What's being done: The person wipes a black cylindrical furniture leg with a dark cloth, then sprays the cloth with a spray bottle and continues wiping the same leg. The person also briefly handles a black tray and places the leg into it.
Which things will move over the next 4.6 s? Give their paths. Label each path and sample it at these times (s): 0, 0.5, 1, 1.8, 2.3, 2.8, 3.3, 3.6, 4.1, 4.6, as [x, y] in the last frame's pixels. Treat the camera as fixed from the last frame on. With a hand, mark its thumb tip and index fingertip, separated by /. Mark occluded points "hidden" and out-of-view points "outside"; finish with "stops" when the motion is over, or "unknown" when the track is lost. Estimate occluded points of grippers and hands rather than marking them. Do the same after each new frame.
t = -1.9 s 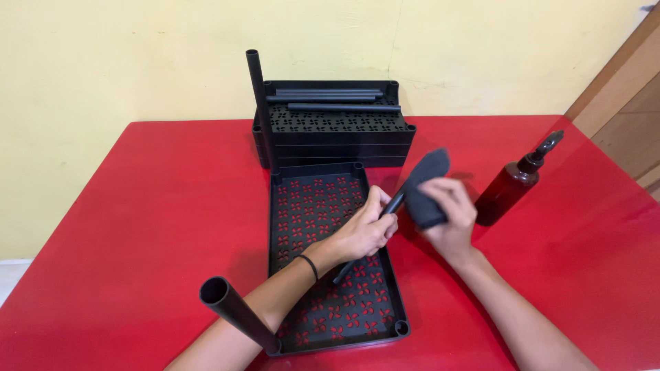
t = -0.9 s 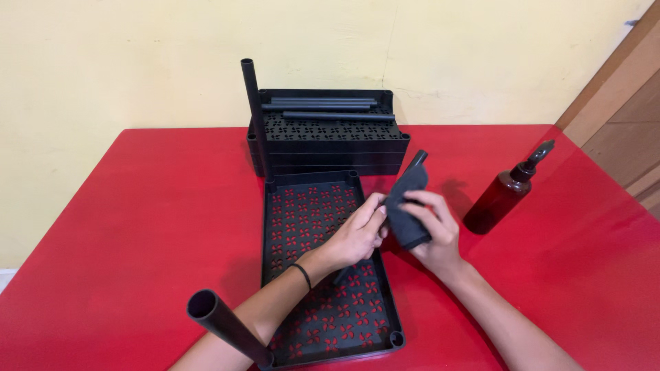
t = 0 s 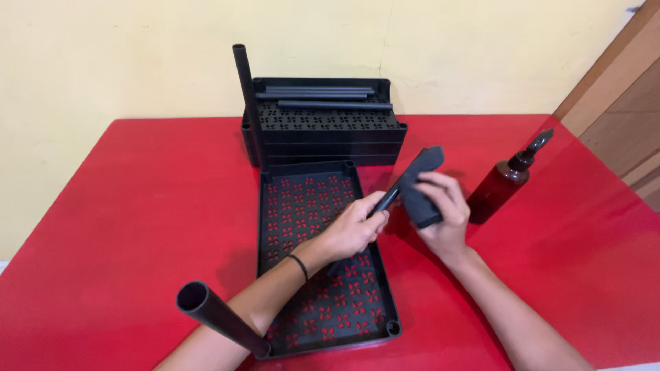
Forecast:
black cylindrical furniture leg: [379, 207] [380, 205] [385, 205] [386, 200] [385, 202] [382, 202] [393, 196] [389, 194] [389, 198] [390, 200]
dark gray cloth: [420, 187] [413, 195] [418, 185] [411, 198] [417, 184] [407, 198] [428, 175] [425, 177] [416, 193] [433, 178]
left hand: [388, 213]/[398, 208] [385, 206]/[378, 202] [386, 200]/[389, 207] [387, 208]/[391, 208] [386, 212]/[378, 204] [385, 217]/[376, 202] [387, 199]/[394, 210] [380, 195]/[393, 206] [389, 215]/[396, 204] [387, 222]/[397, 209]
right hand: [414, 200]/[421, 181] [411, 198]/[418, 182] [414, 199]/[419, 182] [407, 204]/[412, 189] [412, 196]/[416, 181] [402, 207]/[409, 190] [419, 188]/[425, 173] [416, 191]/[422, 174] [415, 198]/[417, 185] [427, 188]/[433, 171]

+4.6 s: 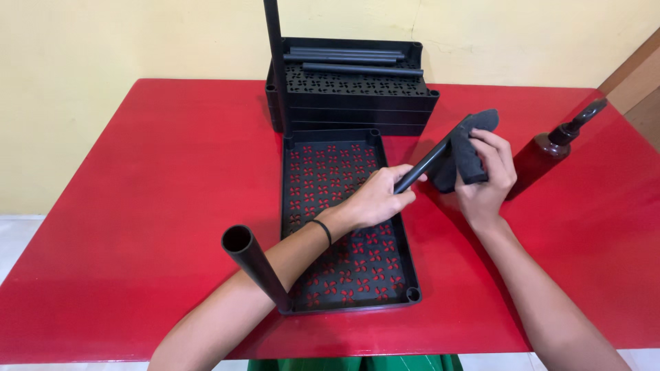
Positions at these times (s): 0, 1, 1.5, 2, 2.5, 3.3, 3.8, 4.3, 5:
black cylindrical furniture leg: [415, 172] [416, 168] [416, 166] [416, 164] [417, 161] [417, 163] [418, 165] [420, 161] [426, 152]
dark gray cloth: [464, 150] [454, 154] [439, 166] [447, 161] [435, 172] [446, 162] [441, 168] [454, 160] [454, 154]
left hand: [410, 195]/[421, 182] [416, 188]/[407, 173] [412, 177]/[414, 176] [413, 183]/[418, 173] [412, 183]/[403, 171] [410, 187]/[418, 180] [406, 187]/[417, 184] [406, 190]/[409, 178] [405, 169]/[415, 177]
right hand: [456, 161]/[465, 142] [448, 166]/[455, 149] [433, 173]/[440, 158] [436, 176]/[446, 155] [429, 183]/[434, 167] [442, 169]/[448, 152] [434, 176]/[441, 161] [450, 170]/[455, 150] [445, 163]/[452, 149]

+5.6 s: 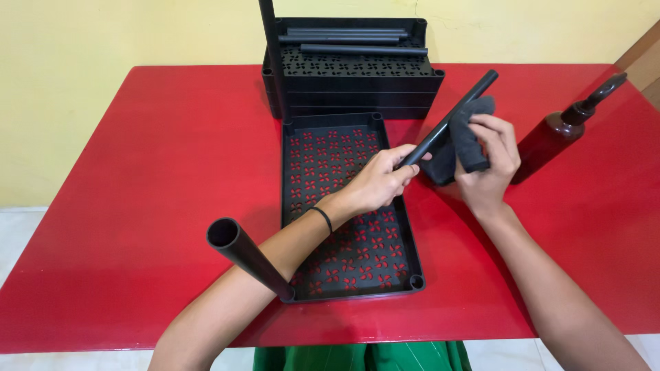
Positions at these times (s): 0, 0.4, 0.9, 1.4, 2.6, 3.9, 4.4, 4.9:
dark gray cloth: [463, 139] [455, 140] [444, 152] [450, 144] [439, 154] [450, 129] [443, 141] [459, 122]
left hand: [414, 171]/[427, 164] [413, 170]/[406, 157] [414, 155]/[421, 159] [410, 168]/[420, 158] [413, 159]/[422, 146] [420, 172]/[431, 153] [418, 168]/[406, 149] [408, 167]/[407, 154]
right hand: [455, 148]/[463, 130] [446, 150]/[453, 136] [442, 156]/[449, 140] [439, 161]/[448, 142] [437, 160]/[442, 143] [435, 158]/[438, 125] [432, 164]/[428, 137] [441, 145]/[443, 119]

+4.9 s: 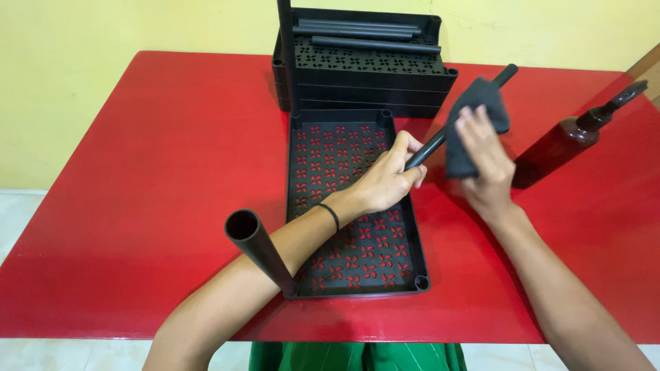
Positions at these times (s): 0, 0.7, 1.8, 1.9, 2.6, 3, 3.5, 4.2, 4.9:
black cylindrical furniture leg: [449, 130] [450, 120] [463, 113] [462, 118] [463, 121] [469, 114] [456, 126] [459, 111] [458, 120]
dark gray cloth: [473, 126] [452, 147] [471, 129] [485, 122] [486, 125] [478, 131] [475, 129] [462, 136] [477, 128]
left hand: [419, 168]/[419, 155] [421, 167]/[412, 153] [427, 156]/[428, 147] [430, 157]/[430, 145] [430, 157]/[432, 145] [425, 143]/[436, 162] [435, 165]/[425, 158] [431, 157]/[434, 160] [415, 171]/[432, 161]
right hand: [453, 148]/[458, 121] [441, 171]/[443, 136] [463, 145]/[461, 124] [468, 142]/[471, 118] [468, 144]/[469, 121] [462, 146]/[465, 124] [466, 147]/[466, 122] [457, 156]/[456, 129] [461, 150]/[461, 123]

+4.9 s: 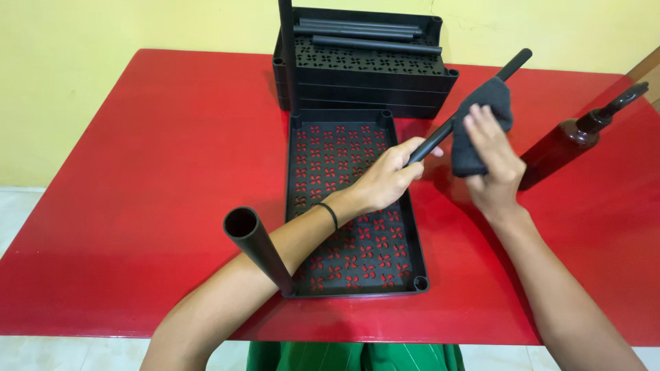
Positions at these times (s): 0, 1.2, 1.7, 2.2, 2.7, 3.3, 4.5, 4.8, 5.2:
black cylindrical furniture leg: [461, 116] [470, 124] [467, 102] [469, 123] [485, 127] [474, 112] [474, 124] [489, 128] [488, 125]
dark gray cloth: [481, 125] [482, 131] [461, 142] [481, 134] [496, 134] [469, 144] [481, 137] [497, 137] [502, 132]
left hand: [418, 169]/[435, 158] [440, 164]/[429, 179] [434, 160]/[429, 176] [438, 164]/[423, 183] [436, 172]/[421, 173] [429, 177]/[421, 174] [425, 157]/[418, 175] [439, 156]/[427, 183] [437, 176]/[421, 174]
right hand: [464, 147]/[464, 119] [466, 147]/[472, 122] [461, 157]/[459, 132] [464, 143]/[471, 122] [472, 141]/[470, 124] [450, 157]/[452, 136] [467, 144]/[470, 122] [471, 141]/[474, 125] [479, 140]/[472, 124]

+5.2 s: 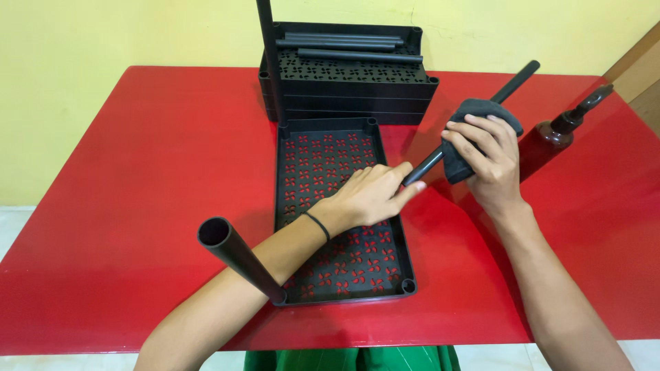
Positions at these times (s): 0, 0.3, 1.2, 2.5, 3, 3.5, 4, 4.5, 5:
black cylindrical furniture leg: [464, 131] [451, 124] [460, 99] [456, 121] [459, 118] [475, 128] [451, 133] [407, 158] [395, 166]
dark gray cloth: [477, 137] [454, 143] [447, 145] [458, 142] [450, 148] [465, 152] [460, 156] [445, 159] [451, 155]
left hand: [418, 183]/[403, 181] [413, 169]/[398, 172] [410, 164]/[399, 170] [411, 158]/[407, 182] [412, 162]/[406, 183] [405, 151]/[409, 179] [414, 169]/[408, 152] [413, 168]/[399, 150] [406, 171]/[394, 158]
right hand: [457, 145]/[449, 131] [435, 158]/[435, 137] [434, 156]/[432, 139] [446, 156]/[449, 131] [435, 157]/[438, 138] [468, 136]/[480, 120] [463, 133]/[462, 115] [462, 132]/[440, 130] [475, 131]/[452, 130]

